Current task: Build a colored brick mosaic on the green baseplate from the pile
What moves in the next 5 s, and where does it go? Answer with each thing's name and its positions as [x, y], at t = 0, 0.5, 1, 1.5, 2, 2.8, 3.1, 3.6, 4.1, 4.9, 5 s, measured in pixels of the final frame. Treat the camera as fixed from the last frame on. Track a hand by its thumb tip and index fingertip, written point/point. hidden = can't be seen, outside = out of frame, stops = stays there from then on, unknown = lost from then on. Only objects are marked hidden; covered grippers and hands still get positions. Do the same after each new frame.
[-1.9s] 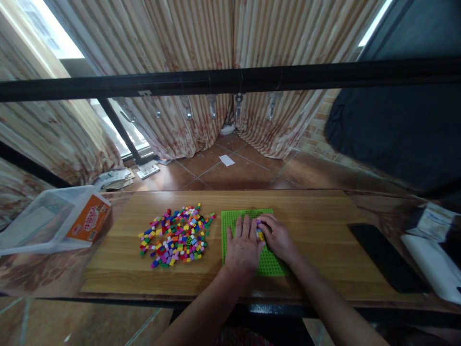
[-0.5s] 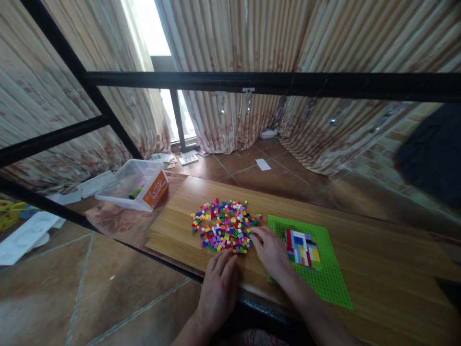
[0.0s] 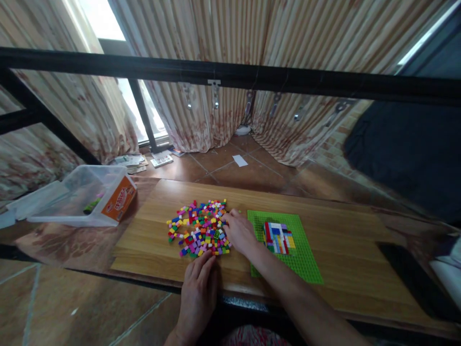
small green brick: hidden hidden [228, 244] [224, 261] [220, 259] [223, 260] hidden hidden hidden hidden hidden
small yellow brick: hidden hidden hidden hidden hidden hidden hidden [202, 256] [202, 256] [221, 246] [224, 245]
left hand: [214, 273]/[218, 258] [213, 273]/[217, 257] [229, 246]/[228, 250] [225, 261]/[224, 269] [220, 262]/[225, 265] [208, 264]/[211, 268] [203, 263]/[204, 257] [196, 262]/[199, 256] [198, 262]/[201, 256] [199, 259]/[195, 250] [200, 258]/[196, 251]
right hand: [225, 226]/[221, 222] [225, 226]/[222, 228] [229, 250]/[225, 254] [235, 257]/[232, 262] [224, 260]/[220, 257] [224, 261]/[219, 260] [225, 250]/[219, 243] [219, 252]/[213, 252] [218, 254]/[209, 255] [203, 248]/[203, 254] [226, 244]/[222, 249]

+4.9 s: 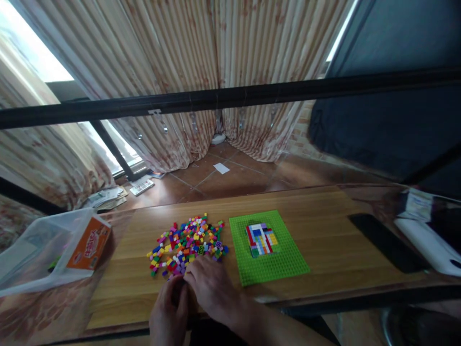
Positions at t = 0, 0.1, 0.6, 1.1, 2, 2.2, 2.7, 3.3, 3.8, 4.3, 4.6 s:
small yellow brick: [202, 268] [204, 266] [274, 220] [268, 224] [267, 227] stops
right hand: [186, 275]/[188, 281] [207, 264]/[204, 270] [278, 220]/[272, 220] [271, 222]/[266, 225] [269, 226]/[265, 228] [270, 225]/[266, 219] [222, 265]/[218, 268] [194, 264]/[191, 266] [193, 263]/[195, 267] [197, 258]/[200, 263] [191, 261]/[197, 259]

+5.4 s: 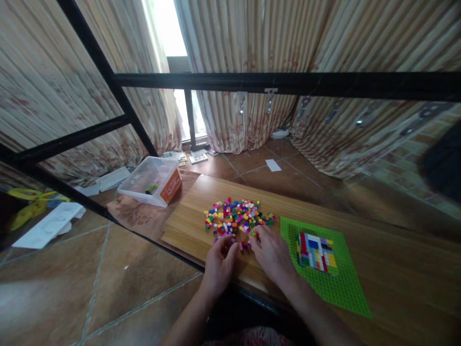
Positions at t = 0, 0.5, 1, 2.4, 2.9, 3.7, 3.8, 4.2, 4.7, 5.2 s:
small yellow brick: hidden [259, 251] [317, 261] [335, 239] [330, 237] hidden hidden hidden hidden hidden
left hand: [239, 244]/[237, 239] [260, 252]/[257, 253] [262, 259]/[256, 260] [271, 262]/[259, 260] [271, 263]/[259, 262] [276, 273]/[269, 264] [270, 271]/[266, 262] [242, 248]/[244, 244] [246, 235]/[251, 234] [251, 240]/[256, 238]
right hand: [253, 237]/[251, 236] [259, 252]/[256, 257] [317, 265]/[314, 264] [337, 236]/[334, 243] [331, 236]/[323, 237] [291, 273]/[281, 265] [282, 272]/[273, 265] [271, 223]/[264, 224] [259, 215]/[258, 216] [282, 245]/[278, 243]

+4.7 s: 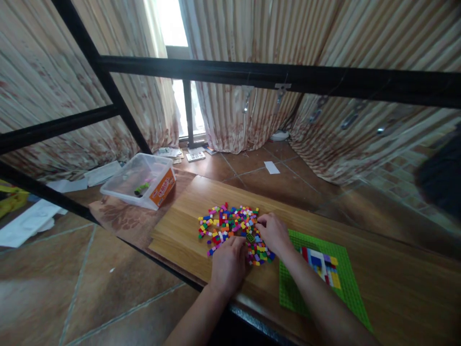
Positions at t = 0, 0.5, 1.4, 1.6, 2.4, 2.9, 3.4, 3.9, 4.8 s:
small dark brick: hidden [279, 261] hidden hidden [335, 267] [328, 262] stops
left hand: [243, 247]/[249, 246] [249, 255]/[254, 252] [247, 275]/[241, 275] [242, 271]/[236, 269] [301, 282]/[300, 273] [313, 274]/[317, 257] [307, 272]/[314, 257] [243, 265]/[246, 248] [206, 241]/[210, 226]
right hand: [257, 224]/[256, 225] [284, 264]/[278, 259] [253, 262]/[246, 264] [249, 251]/[241, 249] [342, 273]/[334, 271] [329, 263]/[332, 258] [327, 261]/[330, 256] [388, 285]/[379, 277] [256, 273]/[248, 271]

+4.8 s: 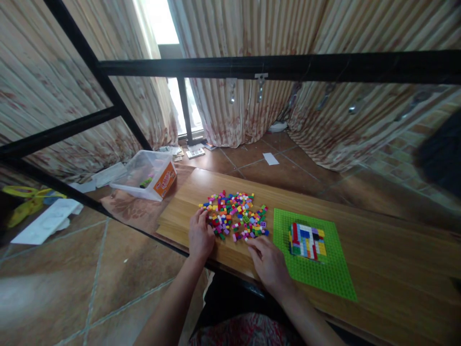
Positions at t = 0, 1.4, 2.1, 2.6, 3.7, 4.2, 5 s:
small white brick: hidden hidden [319, 247] [318, 233] [318, 229] [312, 229] [295, 226]
right hand: [251, 246]/[244, 246] [227, 232]/[227, 236] [318, 250]/[315, 250] [326, 238]/[319, 236] [318, 229]/[318, 229] [314, 229]/[315, 229] [297, 231]/[292, 229]

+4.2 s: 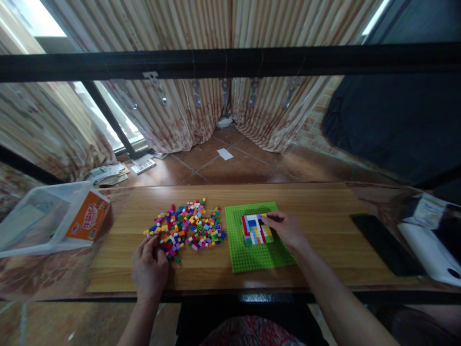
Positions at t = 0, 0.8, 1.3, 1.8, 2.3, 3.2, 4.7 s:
small white brick: [261, 218] [239, 227] hidden hidden hidden hidden hidden
left hand: [159, 248]/[159, 237] [158, 251]/[160, 238] [159, 252]/[161, 239] [159, 252]/[162, 239] [159, 252]/[162, 240] [149, 261]/[151, 242] [149, 262]/[153, 244]
right hand: [261, 219]/[263, 216] [240, 231]/[238, 229] [192, 236]/[188, 236] [194, 230]/[192, 232] [181, 237]/[181, 239] [188, 234]/[184, 234] [182, 255]/[178, 255]

